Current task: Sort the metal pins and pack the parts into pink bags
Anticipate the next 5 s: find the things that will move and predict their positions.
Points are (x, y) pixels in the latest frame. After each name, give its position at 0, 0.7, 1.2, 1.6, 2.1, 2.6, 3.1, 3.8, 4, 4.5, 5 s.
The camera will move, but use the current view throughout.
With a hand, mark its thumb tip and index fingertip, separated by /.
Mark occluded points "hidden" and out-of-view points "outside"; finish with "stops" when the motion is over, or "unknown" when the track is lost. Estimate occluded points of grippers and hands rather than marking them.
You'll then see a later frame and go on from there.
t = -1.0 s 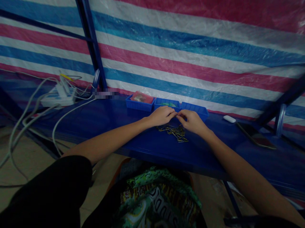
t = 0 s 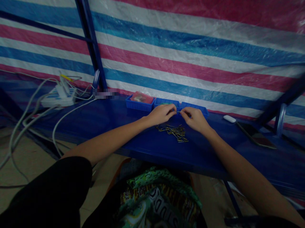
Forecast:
left hand: (175, 113)/(176, 113) (175, 112)/(176, 112) (176, 111)/(177, 109) (175, 109)/(175, 111) (175, 110)/(175, 111) (176, 111)/(176, 111) (176, 111)/(177, 110) (176, 110)/(175, 112) (176, 111)/(176, 109) (175, 110)/(175, 111) (171, 113)/(170, 116)

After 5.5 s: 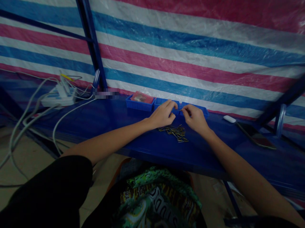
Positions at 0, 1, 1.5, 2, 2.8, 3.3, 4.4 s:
left hand: (171, 114)/(177, 111) (175, 112)/(174, 113) (168, 124)/(170, 125) (172, 112)/(173, 115) (175, 113)/(175, 114) (175, 110)/(174, 113) (174, 113)/(175, 113)
right hand: (182, 110)/(182, 112) (185, 107)/(184, 109) (185, 110)/(185, 111) (183, 112)/(179, 109) (182, 114)/(178, 112) (181, 112)/(179, 109) (180, 114)/(174, 112)

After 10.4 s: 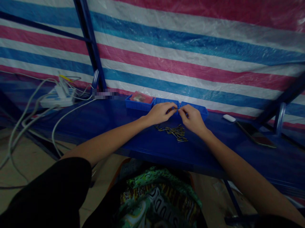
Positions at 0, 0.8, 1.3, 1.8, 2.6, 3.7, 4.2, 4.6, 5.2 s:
left hand: (175, 111)/(178, 110) (175, 110)/(174, 114) (174, 109)/(175, 110) (175, 110)/(174, 113) (172, 125)/(171, 126) (173, 114)/(174, 115) (174, 113)/(171, 117) (174, 113)/(171, 116) (173, 109)/(174, 110)
right hand: (179, 111)/(178, 114) (179, 112)/(178, 113) (180, 110)/(179, 114) (181, 109)/(180, 112) (193, 108)/(194, 109) (177, 117)/(176, 117) (179, 115)/(177, 116) (178, 114)/(176, 116) (180, 111)/(179, 114)

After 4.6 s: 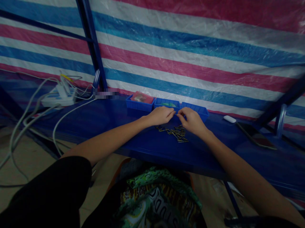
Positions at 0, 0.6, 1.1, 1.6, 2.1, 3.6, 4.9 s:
left hand: (174, 113)/(171, 117) (174, 110)/(174, 111) (175, 111)/(177, 108) (176, 110)/(177, 108) (174, 108)/(174, 111) stops

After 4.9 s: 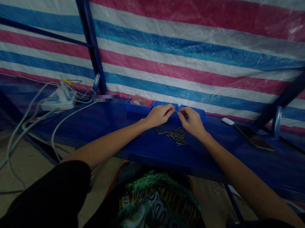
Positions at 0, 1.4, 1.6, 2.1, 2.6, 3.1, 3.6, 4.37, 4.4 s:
left hand: (174, 111)/(174, 113) (173, 111)/(173, 113) (173, 110)/(173, 115) (173, 130)/(174, 130) (170, 116)/(171, 117) (174, 115)/(173, 118) stops
right hand: (179, 113)/(178, 114) (178, 114)/(178, 113) (180, 113)/(179, 116) (200, 107)/(205, 104) (174, 118)/(174, 119) stops

